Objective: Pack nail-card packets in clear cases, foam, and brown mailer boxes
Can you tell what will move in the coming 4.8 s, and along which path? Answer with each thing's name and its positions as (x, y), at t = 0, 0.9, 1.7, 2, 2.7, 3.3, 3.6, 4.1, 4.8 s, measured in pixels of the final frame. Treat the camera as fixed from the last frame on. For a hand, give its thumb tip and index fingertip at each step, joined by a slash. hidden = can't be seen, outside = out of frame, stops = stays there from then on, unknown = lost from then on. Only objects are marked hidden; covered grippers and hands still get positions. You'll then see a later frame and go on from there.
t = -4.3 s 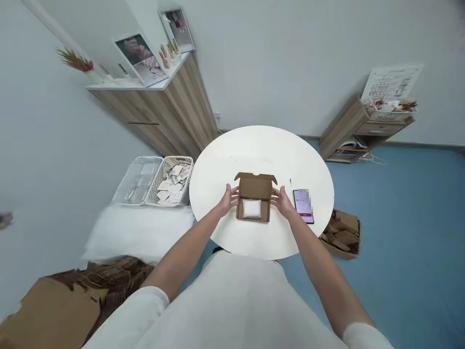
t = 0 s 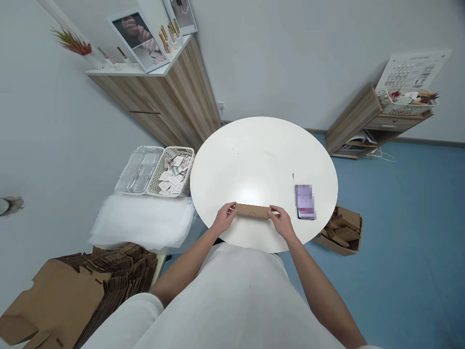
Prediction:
small brown mailer box: (253, 211) (260, 217) (276, 239) (293, 249) (303, 259) stops
left hand: (236, 210)/(237, 203) (228, 226)/(226, 216) (266, 246)/(265, 230) (315, 261)/(308, 238) (380, 259)/(363, 240) (308, 246)/(302, 236) (252, 235)/(251, 227) (217, 238)/(217, 231) (196, 225)/(196, 219)
right hand: (270, 212)/(270, 206) (256, 238)/(263, 230) (290, 266)/(301, 256) (342, 278)/(352, 271) (410, 275)/(425, 278) (353, 267)/(360, 260) (292, 242)/(290, 236) (242, 230)/(242, 226) (230, 209)/(230, 209)

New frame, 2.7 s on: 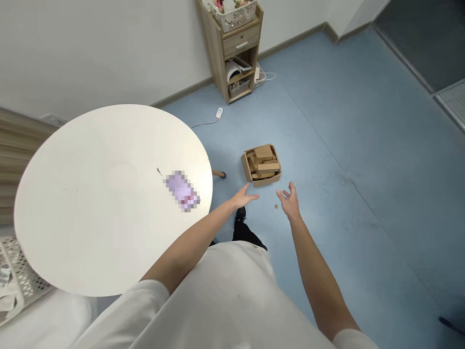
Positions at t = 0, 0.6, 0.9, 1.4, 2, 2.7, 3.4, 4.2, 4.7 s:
white card of dark press-on nails: hidden hidden hidden hidden hidden outside outside outside (5, 321)
left hand: (257, 196)/(250, 185) (180, 249)/(184, 235) (116, 291)/(121, 276) (77, 329)/(90, 309) (39, 343)/(55, 320) outside unknown
right hand: (279, 192)/(292, 182) (237, 224)/(247, 208) (157, 264)/(165, 250) (78, 313)/(92, 297) (75, 285)/(85, 278) outside outside outside (6, 314)/(24, 291)

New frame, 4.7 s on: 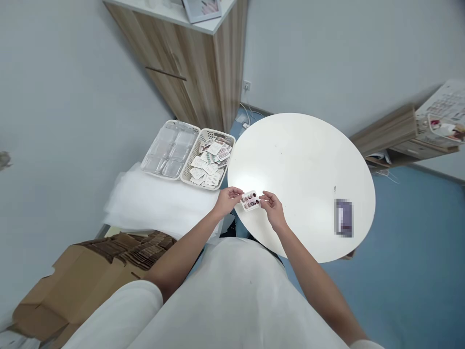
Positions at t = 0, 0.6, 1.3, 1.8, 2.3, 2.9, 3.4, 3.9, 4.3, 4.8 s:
white card of dark press-on nails: (250, 201) (279, 219) (293, 234) (284, 226) (269, 212) (254, 201) (241, 195) (242, 191) (243, 182) (243, 178)
left hand: (243, 196)/(243, 194) (271, 222)/(269, 213) (287, 232)/(282, 228) (279, 225)/(278, 223) (262, 213)/(258, 201) (250, 209)/(247, 197) (237, 200)/(235, 192) (238, 206)/(240, 195) (238, 200)/(240, 186) (237, 197)/(239, 182)
right hand: (262, 201)/(263, 193) (289, 222)/(286, 214) (303, 233)/(298, 228) (294, 229)/(290, 223) (276, 211)/(274, 208) (261, 203)/(262, 201) (248, 200)/(247, 193) (242, 208)/(242, 199) (242, 201)/(243, 191) (241, 199)/(244, 187)

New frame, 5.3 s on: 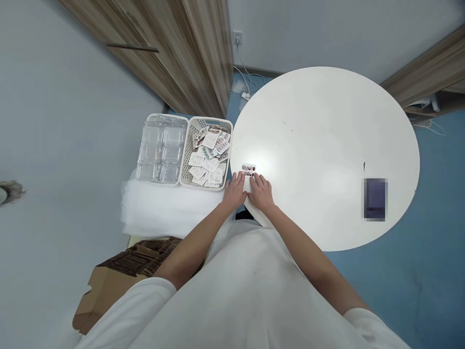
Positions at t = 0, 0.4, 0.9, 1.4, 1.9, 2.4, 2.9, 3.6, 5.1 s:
clear hinged plastic case: hidden hidden hidden hidden hidden hidden (161, 175) (143, 173) (271, 246)
left hand: (245, 192)/(244, 175) (245, 195)/(244, 179) (247, 205)/(247, 195) (252, 237)/(249, 225) (226, 262)/(219, 243) (186, 255)/(169, 232) (144, 200)/(131, 191) (145, 185)/(137, 175) (264, 257)/(264, 237)
right hand: (250, 193)/(251, 178) (252, 199)/(253, 182) (266, 216)/(261, 206) (273, 224)/(267, 218) (250, 224)/(246, 216) (211, 222)/(206, 207) (172, 186)/(171, 173) (146, 186)/(146, 173) (290, 267)/(289, 249)

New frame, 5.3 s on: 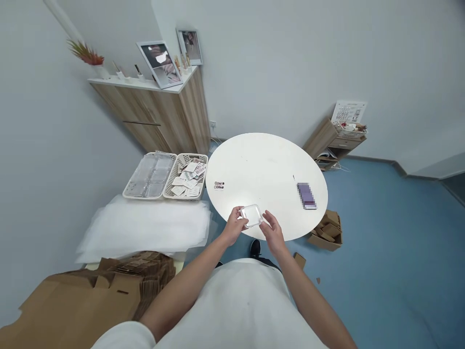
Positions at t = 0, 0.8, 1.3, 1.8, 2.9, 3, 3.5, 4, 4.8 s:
clear hinged plastic case: (251, 216) (281, 204) (279, 201) (280, 204) (282, 206) (283, 206) (280, 207) (280, 212) (274, 208)
left hand: (248, 222)/(246, 211) (277, 199)/(272, 197) (279, 203)/(273, 205) (279, 217)/(274, 194) (287, 216)/(277, 198) (287, 216)/(277, 198) (283, 216)/(273, 201) (280, 217)/(273, 212) (274, 213)/(268, 212)
right hand: (263, 223)/(265, 213) (290, 201)/(285, 196) (288, 203)/(284, 195) (290, 206)/(286, 197) (290, 216)/(287, 205) (290, 216)/(287, 206) (290, 214)/(286, 206) (292, 205)/(285, 206) (289, 208)/(281, 208)

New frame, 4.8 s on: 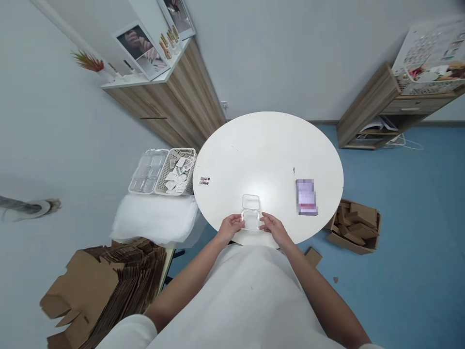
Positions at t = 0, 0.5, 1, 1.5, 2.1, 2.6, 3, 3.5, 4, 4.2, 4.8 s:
white card of dark press-on nails: (204, 180) (204, 180) (204, 180) (204, 180) (204, 180) (204, 180) (204, 180) (207, 182) (207, 183) (206, 185) (226, 206)
clear hinged plastic case: (251, 213) (255, 214) (255, 209) (256, 207) (255, 197) stops
left hand: (245, 222)/(244, 217) (249, 222)/(248, 217) (251, 224)/(249, 219) (252, 224)/(250, 218) (249, 216)/(246, 206) (227, 220)/(229, 214) (201, 197)/(204, 190) (201, 189)/(204, 178) (202, 189)/(204, 178) (201, 191)/(205, 179) (219, 214)/(225, 200)
right hand: (266, 218)/(261, 213) (261, 224)/(260, 218) (259, 223)/(258, 218) (260, 222)/(259, 216) (259, 212)/(262, 205) (253, 218)/(256, 215) (217, 212)/(221, 209) (209, 190)/(213, 179) (211, 190)/(214, 180) (210, 190)/(214, 180) (229, 217)/(235, 201)

